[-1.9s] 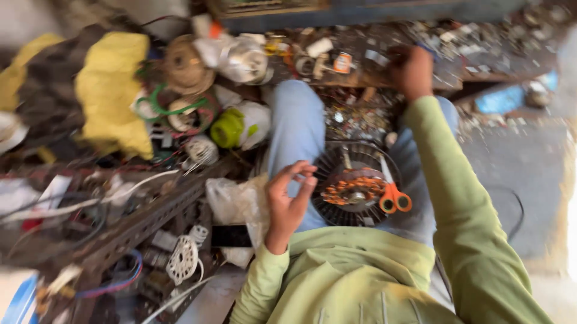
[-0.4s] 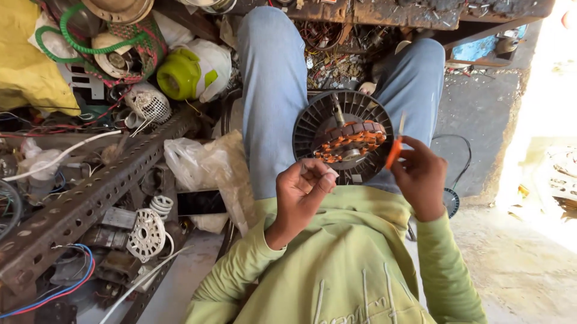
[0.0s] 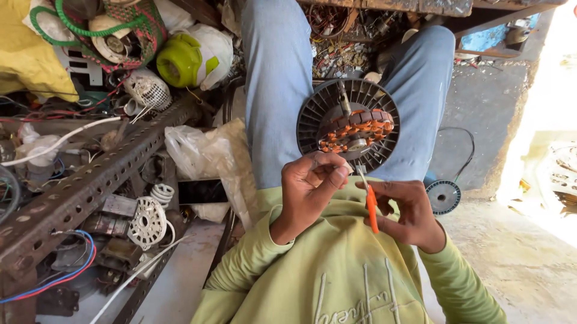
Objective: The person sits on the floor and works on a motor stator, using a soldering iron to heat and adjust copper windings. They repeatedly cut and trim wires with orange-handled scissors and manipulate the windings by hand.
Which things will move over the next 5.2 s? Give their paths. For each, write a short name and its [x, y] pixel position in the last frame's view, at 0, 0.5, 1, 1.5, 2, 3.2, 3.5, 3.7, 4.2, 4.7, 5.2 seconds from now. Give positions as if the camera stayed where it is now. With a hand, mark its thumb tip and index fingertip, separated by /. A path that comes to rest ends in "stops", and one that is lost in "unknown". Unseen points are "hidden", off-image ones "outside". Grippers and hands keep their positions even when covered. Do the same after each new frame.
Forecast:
orange-handled scissors: [370, 200] [366, 206] [365, 206] [365, 206] [364, 201] [360, 206] [361, 206] [362, 205] [395, 152] [386, 145] [386, 145]
small white insulation strip: [348, 168] [346, 172] [347, 174] [343, 176] [339, 176] [348, 174] [349, 174] [348, 173] [348, 171] [357, 175] [361, 183]
left hand: [342, 171]/[343, 167] [342, 175]/[343, 174] [345, 178]/[346, 176] [342, 181]/[340, 166] [341, 182]/[339, 166] [342, 177]/[343, 172] [343, 178]/[345, 175] [342, 176]/[344, 172] [341, 173]/[343, 166] [351, 177]/[351, 171] [355, 184]/[351, 166]
right hand: [373, 219]/[362, 186] [369, 226]/[355, 191] [369, 228]/[354, 194] [371, 222]/[358, 197] [373, 217]/[360, 193] [359, 226]/[351, 192] [360, 225]/[351, 193] [361, 224]/[353, 196] [391, 163]/[400, 146] [374, 175]/[377, 164] [371, 180]/[365, 177]

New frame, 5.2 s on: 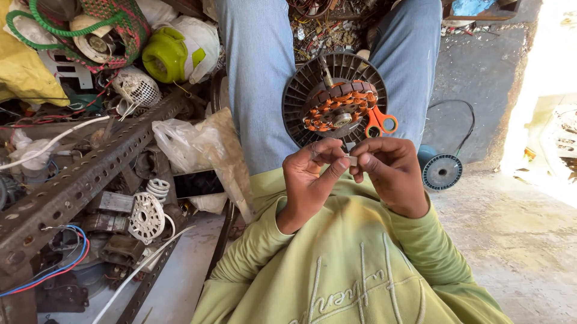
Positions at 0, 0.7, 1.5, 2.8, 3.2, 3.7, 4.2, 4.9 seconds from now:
small white insulation strip: [352, 161] [350, 160] [355, 166] [375, 108] [358, 104] [357, 106] [354, 101] [349, 96]
left hand: [346, 163]/[341, 145] [349, 164]/[340, 163] [357, 163]/[352, 165] [346, 114]/[343, 102] [341, 122]/[345, 105] [342, 127]/[347, 107] [341, 126]/[346, 105] [340, 122]/[344, 107]
right hand: [361, 157]/[356, 155] [356, 161]/[354, 157] [360, 167]/[358, 160] [385, 101]/[388, 102] [371, 106]/[365, 99] [368, 107]/[368, 101] [367, 102]/[365, 94] [360, 95]/[356, 89]

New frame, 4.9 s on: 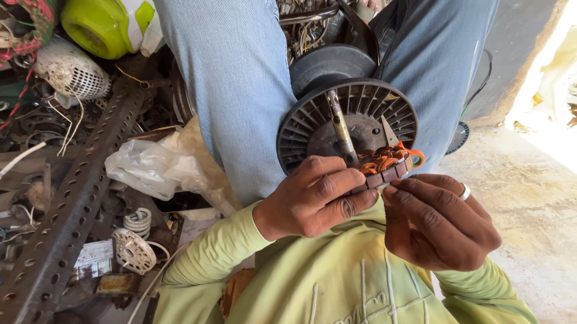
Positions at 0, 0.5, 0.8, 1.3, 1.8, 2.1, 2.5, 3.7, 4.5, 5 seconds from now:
copper-wound motor stator with shaft: [363, 174] [354, 176] [351, 176] [344, 174] [343, 176] [347, 182] [357, 161] [347, 146] [364, 166] [375, 203]
small white insulation strip: [382, 187] [375, 188] [377, 188] [371, 186] [373, 191] [374, 196] [381, 185] hidden [383, 180] [384, 206]
left hand: [364, 203]/[373, 194] [351, 197]/[368, 192] [347, 196]/[360, 187] [356, 202]/[363, 194] [357, 202]/[364, 193] [368, 204]/[356, 155] [377, 191]/[326, 128] [376, 171]/[344, 139] [379, 194]/[393, 125] [381, 208]/[379, 186]
right hand: [398, 183]/[394, 184] [400, 196]/[389, 185] [395, 196]/[385, 186] [388, 185]/[377, 181] [391, 188]/[378, 179] [388, 200]/[400, 176] [396, 192]/[401, 177] [380, 179]/[399, 175] [398, 178]/[412, 165] [388, 198]/[414, 170]

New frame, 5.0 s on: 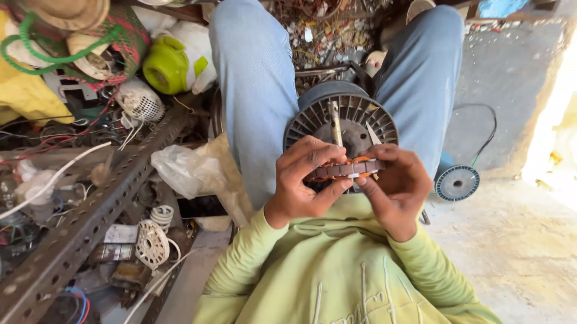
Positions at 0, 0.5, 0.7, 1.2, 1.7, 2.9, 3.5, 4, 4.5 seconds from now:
copper-wound motor stator with shaft: [344, 168] [352, 187] [347, 180] [340, 171] [323, 171] [345, 176] [350, 173] stops
small white insulation strip: [353, 176] [363, 195] [358, 188] [354, 184] hidden [339, 184] [348, 178] [348, 176] [344, 175]
blue-handled screwdriver: hidden hidden hidden hidden hidden [410, 202] [404, 206] [402, 204] [399, 207]
left hand: [350, 174]/[341, 144] [360, 201]/[354, 182] [356, 192]/[351, 174] [348, 208]/[339, 207] [328, 198]/[316, 197] [356, 180]/[342, 169] stops
right hand: [362, 178]/[379, 152] [372, 193]/[374, 167] [364, 189]/[371, 160] [361, 190]/[370, 167] [342, 215]/[348, 200] [438, 205]/[444, 205] [417, 214]/[403, 196] [411, 212]/[398, 194] [405, 215]/[396, 197]

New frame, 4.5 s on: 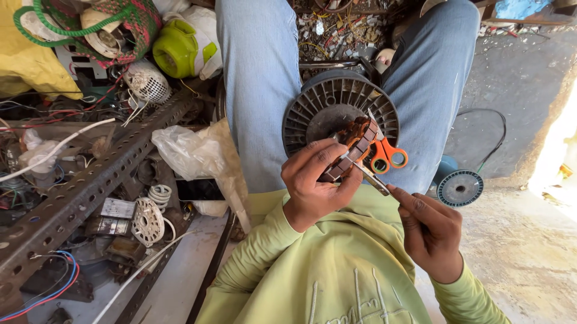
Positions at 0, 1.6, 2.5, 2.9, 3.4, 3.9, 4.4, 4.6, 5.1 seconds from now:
copper-wound motor stator with shaft: [349, 150] [347, 157] [356, 161] [358, 163] [360, 162] [358, 160] [353, 160] [354, 161] [353, 157]
small white insulation strip: [343, 154] [320, 154] [335, 147] [339, 152] [340, 150] [339, 146] [343, 146] stops
blue-handled screwdriver: [397, 194] hidden [459, 196] [454, 190] [406, 263] [427, 238] [385, 219] [401, 230] [393, 234]
left hand: [354, 161]/[342, 145] [322, 154]/[317, 153] [327, 153]/[344, 155] [329, 156]/[347, 160] [334, 153]/[348, 156] [329, 151]/[345, 153] [334, 149]/[347, 153] [334, 147]/[346, 152] [333, 144]/[345, 148]

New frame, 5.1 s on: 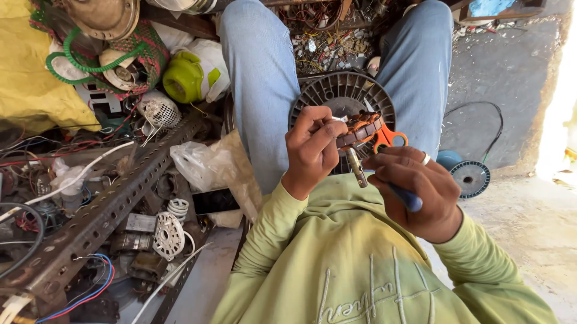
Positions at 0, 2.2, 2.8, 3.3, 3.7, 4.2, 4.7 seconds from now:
copper-wound motor stator with shaft: [351, 131] [363, 115] [352, 135] [358, 138] [360, 140] [362, 129] [364, 127]
small white insulation strip: [339, 120] [340, 128] [358, 128] [392, 149] [383, 154] [379, 152] [376, 147]
left hand: [332, 124]/[342, 124] [333, 138]/[337, 126] [348, 123]/[337, 122] [359, 147]/[347, 135] [361, 156]/[352, 140] [360, 150]/[352, 136] [362, 152]/[357, 132]
right hand: [372, 169]/[383, 166] [437, 108]/[443, 98] [358, 136]/[361, 118] [395, 145]/[399, 142] [391, 145]/[395, 151] [385, 152]/[389, 149] [391, 148]/[384, 140]

